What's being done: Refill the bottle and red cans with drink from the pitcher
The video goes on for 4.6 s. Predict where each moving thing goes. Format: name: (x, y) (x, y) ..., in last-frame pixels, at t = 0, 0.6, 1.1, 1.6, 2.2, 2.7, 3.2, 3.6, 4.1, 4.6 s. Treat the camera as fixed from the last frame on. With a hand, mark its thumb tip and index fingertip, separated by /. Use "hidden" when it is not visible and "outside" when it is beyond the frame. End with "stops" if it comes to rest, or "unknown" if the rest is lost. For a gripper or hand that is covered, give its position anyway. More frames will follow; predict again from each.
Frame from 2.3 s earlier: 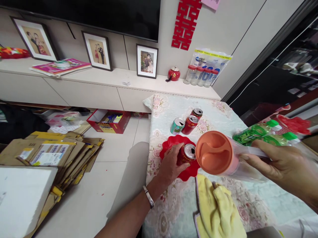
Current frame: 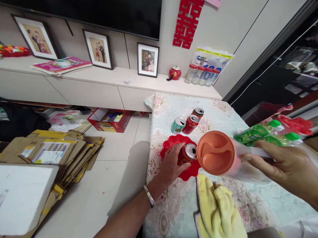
right hand: (244, 156)/(259, 162) (244, 156)/(258, 161) (245, 156)/(261, 163) (244, 157)/(259, 162) (245, 157)/(256, 160) (245, 157)/(255, 160) (245, 157)/(257, 162) (244, 157)/(263, 164) (247, 155)/(260, 164) (269, 146)/(274, 163)

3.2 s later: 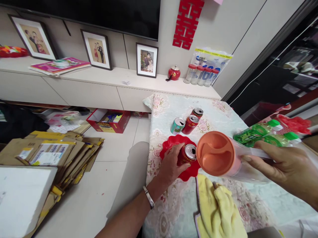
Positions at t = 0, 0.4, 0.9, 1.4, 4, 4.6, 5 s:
clear pitcher with orange lid: (228, 158) (228, 158) (228, 158) (233, 155) (239, 149) stops
red drink can: (188, 154) (187, 154) (187, 154) (186, 154) (186, 160) (186, 156) (185, 155)
yellow cloth: (219, 211) (219, 211) (219, 211) (219, 211) (214, 197) (209, 175) (201, 177)
left hand: (188, 165)/(185, 145) (188, 165)/(185, 144) (188, 164)/(185, 144) (186, 162)/(183, 144) (195, 173)/(186, 150) (193, 166)/(186, 146) (191, 165)/(184, 146)
right hand: (245, 157)/(257, 162) (244, 157)/(262, 164) (247, 155)/(260, 164) (268, 146)/(273, 163) (216, 200)/(221, 184) (210, 178)/(215, 166) (200, 167)/(197, 162)

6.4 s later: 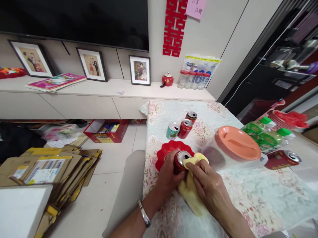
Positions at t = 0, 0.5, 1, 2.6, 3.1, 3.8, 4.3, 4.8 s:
yellow cloth: (192, 185) (193, 183) (192, 184) (203, 186) (195, 181) (193, 181) (191, 183) (190, 184)
right hand: (196, 172)/(186, 167) (194, 163)/(186, 158) (192, 173)/(184, 166) (205, 182)/(205, 160) (203, 170)/(194, 160) (196, 169)/(187, 161) (192, 161)/(186, 154) (189, 166)/(184, 158)

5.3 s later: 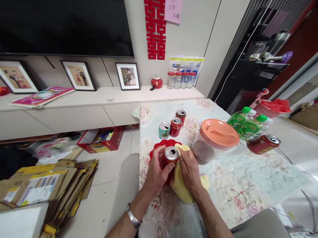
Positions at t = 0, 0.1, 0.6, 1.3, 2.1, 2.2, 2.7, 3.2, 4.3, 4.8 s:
right hand: (181, 156)/(175, 148) (179, 157)/(173, 150) (178, 159)/(173, 155) (178, 153)/(172, 151) (183, 156)/(178, 152) (183, 156)/(177, 150) (172, 160)/(172, 158) (179, 155)/(176, 152) (174, 160)/(174, 158) (175, 159)/(174, 157)

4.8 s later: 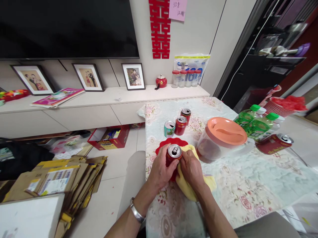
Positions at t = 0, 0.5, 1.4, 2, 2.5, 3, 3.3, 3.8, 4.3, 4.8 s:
right hand: (180, 157)/(179, 155) (180, 157)/(179, 155) (180, 156)/(179, 156) (181, 156)/(179, 156) (184, 154)/(178, 150) (185, 155)/(180, 147) (183, 155)/(178, 149) (185, 153)/(180, 146) (179, 151)/(179, 150) (180, 152)/(179, 151)

